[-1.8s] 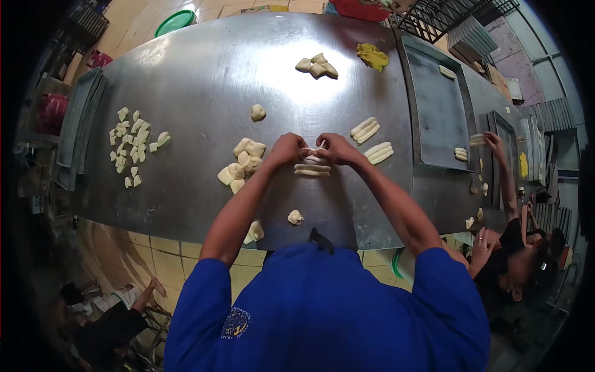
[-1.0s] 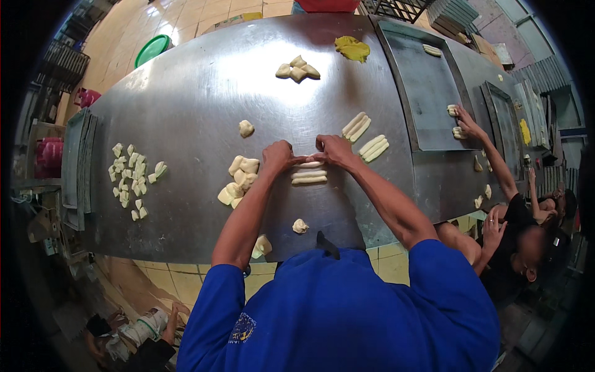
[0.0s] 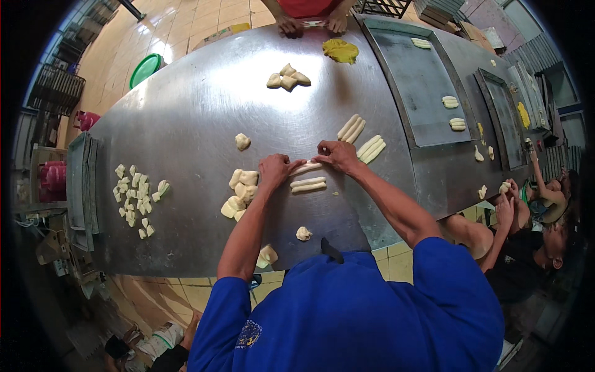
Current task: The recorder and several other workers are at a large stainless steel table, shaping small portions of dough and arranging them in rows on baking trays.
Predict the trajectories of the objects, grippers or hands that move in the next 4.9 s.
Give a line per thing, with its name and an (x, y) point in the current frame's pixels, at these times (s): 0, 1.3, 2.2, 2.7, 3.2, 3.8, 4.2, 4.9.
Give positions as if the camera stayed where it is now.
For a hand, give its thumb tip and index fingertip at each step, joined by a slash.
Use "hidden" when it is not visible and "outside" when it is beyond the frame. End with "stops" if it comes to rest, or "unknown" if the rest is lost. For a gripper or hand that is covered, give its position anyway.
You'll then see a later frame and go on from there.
bundle of dough strips: (308, 185) (308, 185) (308, 185) (310, 183) (307, 181) (406, 132) (435, 121) (426, 129)
left hand: (307, 163)/(286, 168) (304, 159)/(284, 165) (291, 170)/(292, 157) (300, 191)/(300, 173) (302, 193)/(298, 172) (306, 197)/(292, 168) stops
right hand: (313, 159)/(324, 153) (307, 156)/(317, 151) (319, 161)/(317, 157) (323, 183)/(322, 170) (307, 180)/(311, 173) (409, 128)/(410, 121) (437, 116)/(438, 112) (394, 137)/(392, 132)

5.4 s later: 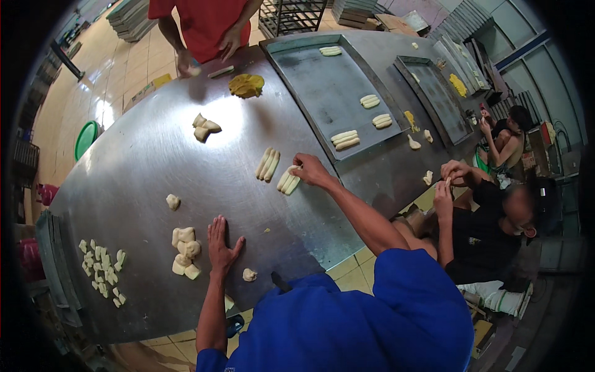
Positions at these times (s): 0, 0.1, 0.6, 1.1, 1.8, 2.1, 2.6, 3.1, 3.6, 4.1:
bundle of dough strips: (289, 180) (291, 178) (340, 103) (326, 116) stops
bundle of dough strips: (268, 165) (268, 165) (268, 165) (268, 165) (266, 166) (293, 116) (314, 89) (313, 94) stops
piece of dough: (173, 201) (173, 201) (173, 201) (173, 201) (173, 201) (173, 201) (173, 201) (173, 201) (173, 201) (201, 222)
right hand: (291, 171)/(295, 163) (296, 166)/(300, 158) (338, 100)/(339, 94) (335, 120)/(327, 108) (266, 157)/(270, 150) (298, 112)/(302, 105) (318, 83)/(321, 81) (279, 104)/(279, 94) (178, 201)/(178, 185) (203, 224)/(203, 218)

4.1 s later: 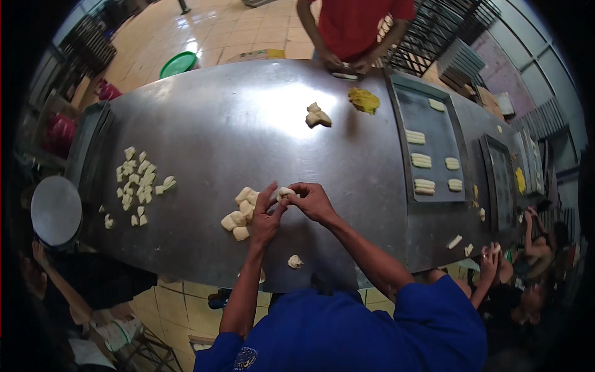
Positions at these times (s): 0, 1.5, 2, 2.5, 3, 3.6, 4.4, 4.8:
piece of dough: (285, 193) (379, 103) (332, 199) (300, 224) hidden hidden (297, 253) (303, 253)
small dough scrap: (295, 262) (295, 262) (295, 262) (295, 262) (297, 263) (303, 262) (310, 263) (310, 263)
right hand: (283, 196)/(283, 192) (373, 104)/(378, 102) (343, 198)/(333, 196) (307, 221)/(303, 216) (297, 262)/(299, 257) (307, 261)/(306, 257) (302, 248)/(295, 248) (303, 250)/(301, 250)

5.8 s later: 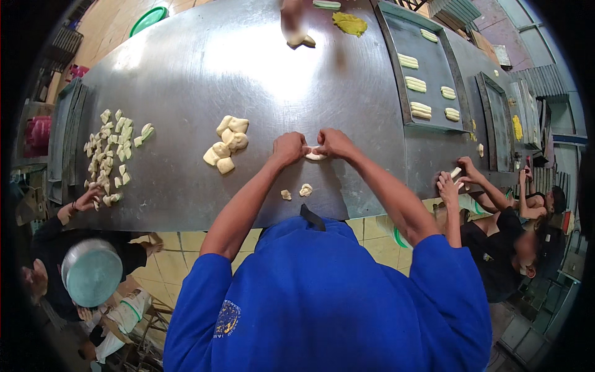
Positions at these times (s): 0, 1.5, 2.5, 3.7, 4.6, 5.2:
piece of dough: (225, 166) (225, 166) (225, 166) (229, 160) (292, 150) (373, 46)
left hand: (313, 151)/(304, 146) (313, 153)/(291, 147) (315, 148)/(293, 143) (246, 167)/(242, 161) (293, 161)/(289, 135) (292, 133)/(285, 118)
right hand: (315, 153)/(326, 145) (322, 150)/(335, 139) (320, 144)/(337, 138) (280, 184)/(282, 178) (296, 144)/(287, 143) (365, 41)/(381, 40)

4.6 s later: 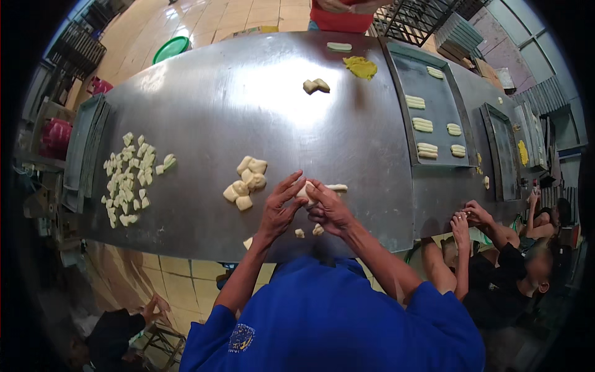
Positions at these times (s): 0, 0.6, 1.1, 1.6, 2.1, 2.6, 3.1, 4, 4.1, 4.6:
piece of dough: (305, 192) (380, 88) (371, 71) (366, 75) (327, 148) (324, 166) (331, 174) stops
left hand: (306, 202)/(303, 178) (305, 175)/(299, 160) (299, 177)/(294, 161) (303, 172)/(296, 159) (307, 141)/(318, 141) (319, 157)/(322, 157) (327, 171)/(319, 169) (327, 173)/(310, 171) stops
right hand: (309, 187)/(301, 185) (373, 83)/(387, 80) (368, 68)/(379, 66) (379, 77)/(373, 73) (342, 145)/(334, 140) (325, 168)/(324, 163) (329, 172)/(337, 167) (335, 170)/(347, 163) stops

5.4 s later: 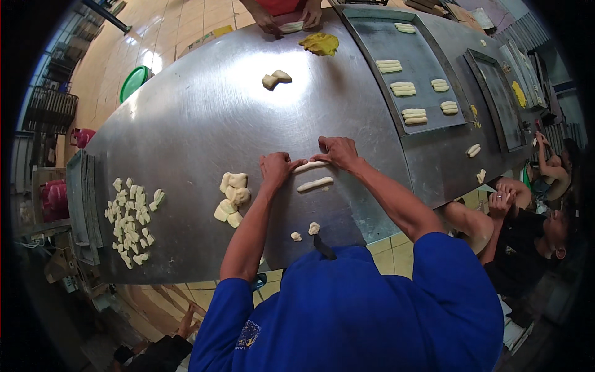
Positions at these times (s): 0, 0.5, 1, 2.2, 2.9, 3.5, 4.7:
piece of dough: (311, 166) (310, 164) (310, 161) (312, 179) stops
piece of dough: (234, 219) (234, 219) (234, 219) (234, 219) (275, 187) (304, 175) (327, 39)
left hand: (307, 161)/(288, 167) (303, 161)/(284, 167) (313, 183)/(293, 179) (303, 190)/(296, 174) (235, 206)/(231, 187) (303, 179)/(297, 157) unknown
right hand: (312, 160)/(327, 150) (317, 155)/(331, 149) (321, 178)/(336, 173) (320, 187)/(318, 171) (284, 193)/(281, 183) (302, 178)/(300, 171) (324, 40)/(336, 36)

